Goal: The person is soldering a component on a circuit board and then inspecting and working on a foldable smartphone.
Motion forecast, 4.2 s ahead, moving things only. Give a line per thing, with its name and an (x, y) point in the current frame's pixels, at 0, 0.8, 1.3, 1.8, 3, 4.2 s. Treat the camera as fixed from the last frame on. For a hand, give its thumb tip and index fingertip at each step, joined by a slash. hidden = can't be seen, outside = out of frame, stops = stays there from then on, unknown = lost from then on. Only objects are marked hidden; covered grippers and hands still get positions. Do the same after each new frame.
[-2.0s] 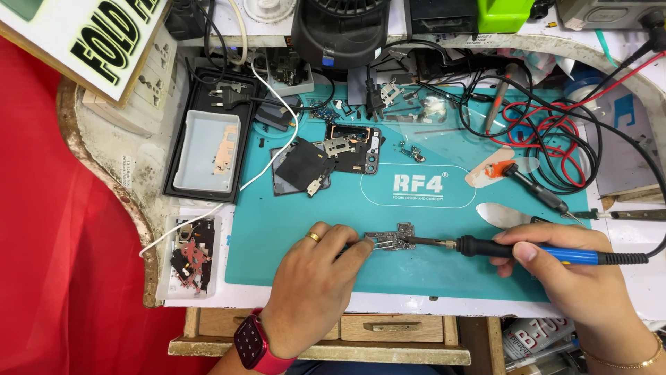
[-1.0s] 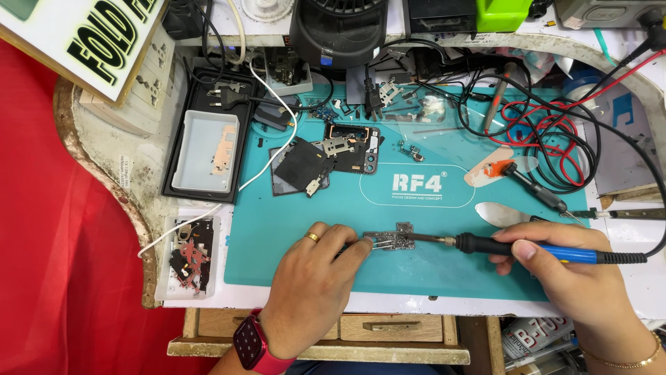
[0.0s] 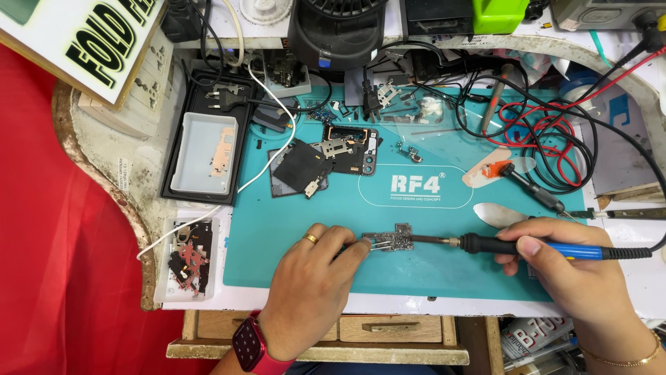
left hand: (345, 250)/(365, 243) (357, 251)/(366, 241) (357, 256)/(365, 243) (353, 252)/(364, 246) stops

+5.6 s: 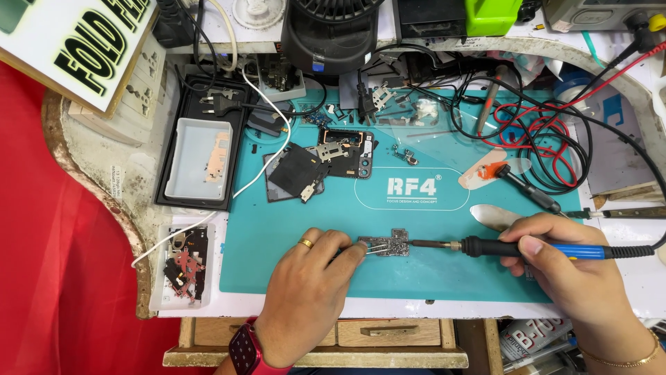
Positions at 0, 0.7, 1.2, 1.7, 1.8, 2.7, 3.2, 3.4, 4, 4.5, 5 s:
right hand: (523, 240)/(508, 244) (525, 239)/(511, 242) (525, 240)/(512, 243) (525, 240)/(511, 243) (525, 240)/(512, 244) (523, 242)/(509, 245) (524, 241)/(512, 243) (525, 242)/(515, 243) (520, 256)/(514, 248) stops

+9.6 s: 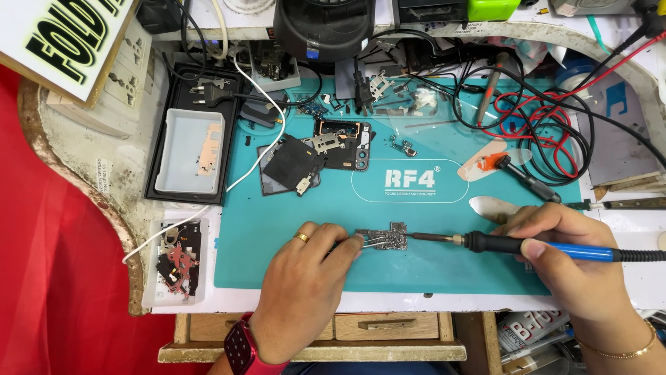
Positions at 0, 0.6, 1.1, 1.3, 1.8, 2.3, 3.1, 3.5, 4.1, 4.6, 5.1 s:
right hand: (525, 242)/(520, 241) (526, 242)/(518, 240) (524, 242)/(517, 241) (530, 240)/(522, 239) (527, 239)/(518, 239) (512, 248)/(507, 242) (517, 245)/(510, 242) (522, 243)/(515, 242) stops

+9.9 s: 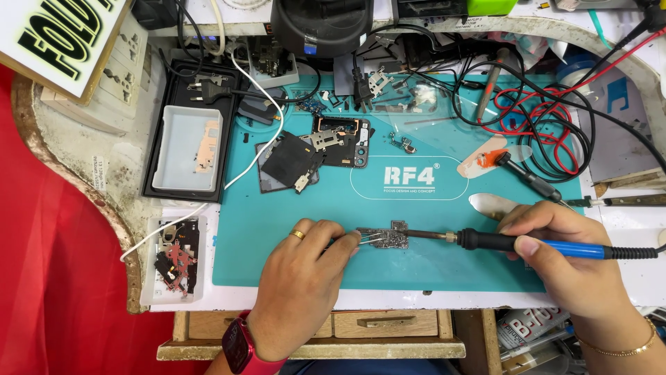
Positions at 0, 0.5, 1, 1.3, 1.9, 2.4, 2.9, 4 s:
blue and black soldering iron: (521, 245) (584, 211) outside outside outside outside outside outside
left hand: (347, 244)/(354, 235) (348, 245)/(355, 237) (349, 248)/(354, 240) (345, 247)/(352, 241) (343, 248)/(351, 241) (341, 248)/(351, 241) (342, 247)/(350, 242) (334, 245)/(340, 243)
right hand: (520, 238)/(512, 239) (604, 211)/(590, 199) outside outside outside outside outside (475, 230)/(469, 223)

